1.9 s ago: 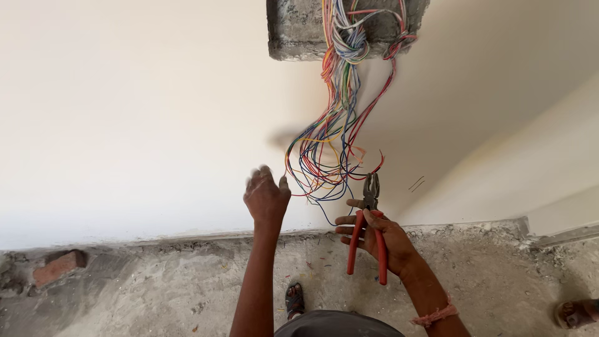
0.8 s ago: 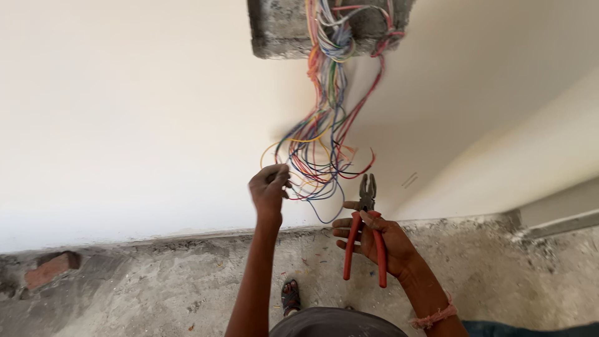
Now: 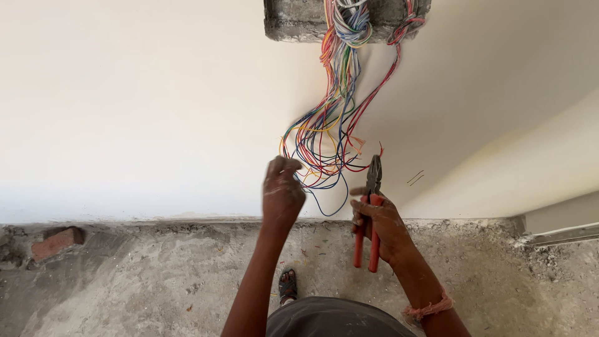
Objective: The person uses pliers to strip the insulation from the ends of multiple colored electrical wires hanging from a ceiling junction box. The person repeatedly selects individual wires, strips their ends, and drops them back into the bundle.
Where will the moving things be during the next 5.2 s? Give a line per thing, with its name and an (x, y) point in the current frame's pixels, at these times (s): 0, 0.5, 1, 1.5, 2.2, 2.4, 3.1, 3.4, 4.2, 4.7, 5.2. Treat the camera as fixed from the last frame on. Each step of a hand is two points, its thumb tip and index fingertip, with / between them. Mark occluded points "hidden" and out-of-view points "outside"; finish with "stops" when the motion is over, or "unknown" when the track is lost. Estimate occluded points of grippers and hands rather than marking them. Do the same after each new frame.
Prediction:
red-handled pliers: (371, 199) (366, 210) (370, 210) (358, 208) (367, 203) (372, 193) (351, 228) (349, 224) (352, 215) (377, 214) (362, 198)
bundle of multicolored wires: (328, 120) (329, 119) (326, 116) (337, 125) (341, 132) (339, 130) (328, 129) (326, 130) (324, 131) (328, 131) (329, 124)
left hand: (290, 174)/(300, 165) (318, 154)/(313, 155) (296, 155)/(292, 155) (297, 170)/(293, 155) (342, 215)/(345, 200) (342, 212)/(346, 202) (325, 210)/(322, 205) (331, 211)/(329, 205) (331, 197)/(327, 198) (320, 180)/(322, 208) (324, 175)/(329, 171)
right hand: (355, 202)/(353, 195) (350, 215)/(346, 210) (352, 217)/(348, 210) (339, 209)/(343, 214) (347, 211)/(345, 208) (355, 200)/(351, 193) (341, 233)/(332, 232) (339, 230)/(338, 226) (336, 214)/(337, 211) (386, 233)/(376, 225) (358, 195)/(357, 191)

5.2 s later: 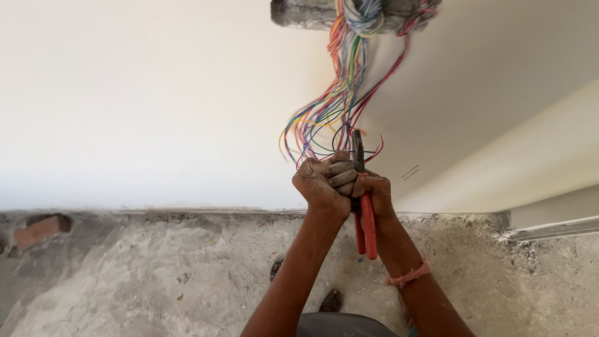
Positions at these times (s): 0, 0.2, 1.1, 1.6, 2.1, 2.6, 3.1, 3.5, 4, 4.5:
red-handled pliers: (362, 189) (378, 173) (384, 206) (378, 214) (379, 216) (382, 219) (384, 219) (351, 200) (356, 186) (381, 199)
bundle of multicolored wires: (333, 112) (335, 102) (331, 110) (334, 107) (335, 101) (334, 106) (335, 105) (334, 105) (311, 101) (307, 103)
left hand: (325, 165)/(331, 160) (326, 151)/(321, 159) (311, 162)/(303, 154) (323, 154)/(328, 152) (312, 122)/(312, 122) (311, 152)/(312, 146) (304, 154)/(297, 141) (311, 152)/(308, 152) (238, 144)/(245, 147) (210, 148)/(219, 159)
right hand: (358, 186)/(357, 182) (377, 156)/(382, 163) (372, 212)/(373, 207) (369, 223)/(358, 212) (372, 225)/(360, 213) (377, 232)/(363, 217) (378, 231)/(364, 217) (351, 221)/(333, 205) (348, 209)/(336, 192) (364, 227)/(360, 214)

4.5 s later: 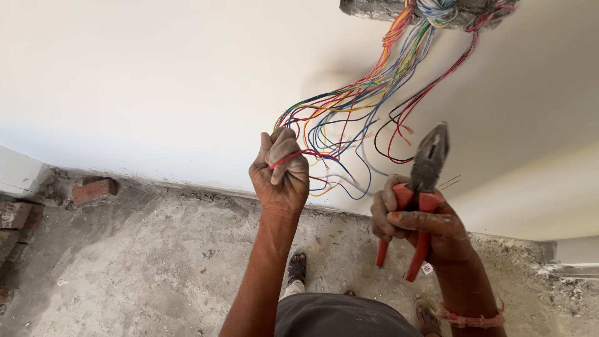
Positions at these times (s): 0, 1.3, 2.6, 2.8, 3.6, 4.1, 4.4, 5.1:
red-handled pliers: (417, 195) (475, 201) (466, 203) (442, 190) (429, 137) (427, 145) (390, 159) (407, 153)
bundle of multicolored wires: (356, 95) (379, 100) (377, 101) (380, 104) (359, 100) (370, 96) stops
left hand: (260, 128)/(267, 138) (346, 135)/(344, 126) (345, 135)/(340, 143) (343, 133)/(344, 145) (266, 103)/(286, 100) (271, 116)/(288, 116) (320, 132)/(328, 138) (323, 150)/(322, 161)
right hand: (397, 219)/(394, 207) (452, 212)/(447, 197) (444, 211)/(438, 198) (415, 195)/(413, 189) (408, 146)/(404, 126) (419, 141)/(410, 137) (364, 162)/(370, 166) (388, 148)/(388, 145)

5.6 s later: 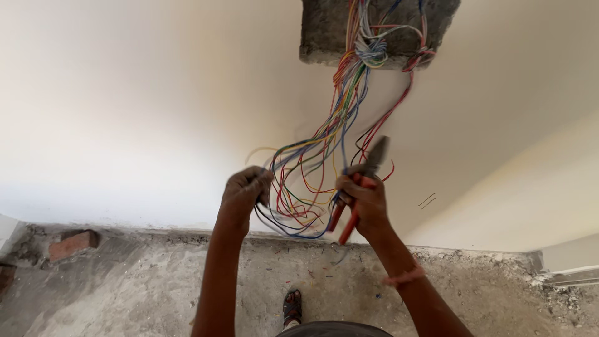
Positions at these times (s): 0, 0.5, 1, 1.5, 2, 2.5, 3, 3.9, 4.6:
red-handled pliers: (360, 183) (347, 190) (326, 216) (353, 163) (341, 175) (366, 142) (401, 125) (372, 173) (432, 168)
bundle of multicolored wires: (323, 140) (335, 145) (317, 136) (293, 131) (293, 123) (334, 138) (339, 133) (331, 139) (335, 134)
left hand: (269, 171)/(271, 183) (304, 165)/(309, 180) (289, 152)/(291, 151) (250, 125)/(244, 131) (255, 129)/(249, 138) (318, 146)/(327, 149) (280, 172)/(332, 182) (282, 156)/(266, 132) (307, 156)/(312, 155)
right hand: (341, 181)/(345, 174) (327, 182)/(330, 184) (319, 211)/(319, 205) (334, 154)/(340, 155) (325, 171)/(325, 176) (347, 135)/(348, 138) (388, 109)/(393, 126) (352, 168)/(355, 174) (407, 162)/(412, 167)

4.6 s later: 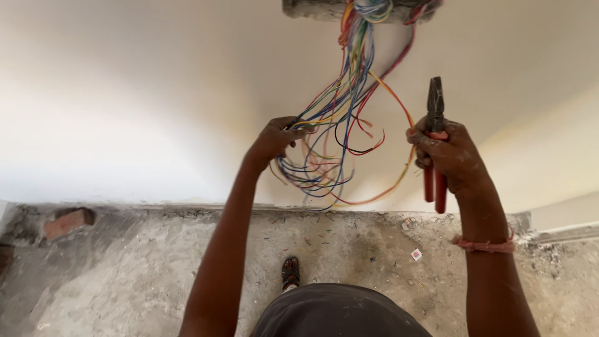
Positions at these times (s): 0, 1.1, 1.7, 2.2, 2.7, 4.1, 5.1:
red-handled pliers: (435, 139) (365, 153) (375, 149) (390, 139) (397, 139) (374, 193) (393, 103)
bundle of multicolored wires: (333, 108) (311, 117) (306, 110) (317, 110) (321, 110) (313, 126) (349, 134)
bunch of red and yellow wires: hidden hidden hidden hidden hidden (324, 62) (331, 89)
left hand: (304, 133)/(309, 131) (258, 148)/(260, 151) (214, 131)/(228, 127) (224, 131)/(231, 142) (212, 154)/(224, 158) (308, 145)/(309, 133) (349, 77)/(348, 62)
right hand: (409, 134)/(415, 138) (350, 160)/(343, 150) (355, 150)/(357, 148) (379, 128)/(382, 131) (385, 122)/(386, 132) (360, 177)/(355, 170) (390, 69)/(375, 90)

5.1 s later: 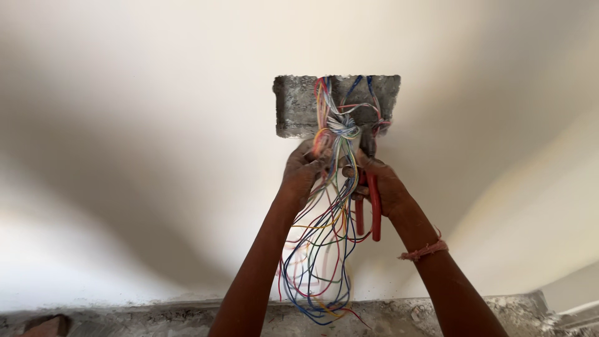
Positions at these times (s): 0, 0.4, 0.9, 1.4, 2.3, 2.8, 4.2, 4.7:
red-handled pliers: (368, 178) (385, 167) (375, 162) (353, 171) (364, 205) (368, 201) (366, 243) (374, 248)
bundle of multicolored wires: (334, 206) (351, 196) (331, 189) (322, 178) (362, 188) (366, 174) (348, 200) (353, 199)
bunch of red and yellow wires: (315, 167) (308, 166) (267, 183) (268, 194) (230, 194) (197, 190) (304, 177) (304, 173)
left hand: (329, 157)/(327, 145) (310, 158)/(314, 151) (257, 197)/(264, 202) (257, 249)/(270, 206) (198, 230)/(211, 209) (143, 231)/(147, 210) (291, 219)/(283, 200) (327, 239)/(327, 229)
right hand: (360, 151)/(351, 168) (358, 159)/(364, 162) (349, 147)/(361, 154) (339, 163)/(346, 159) (359, 208)/(355, 192) (366, 205)/(357, 191) (352, 241)/(348, 231) (363, 239)/(361, 231)

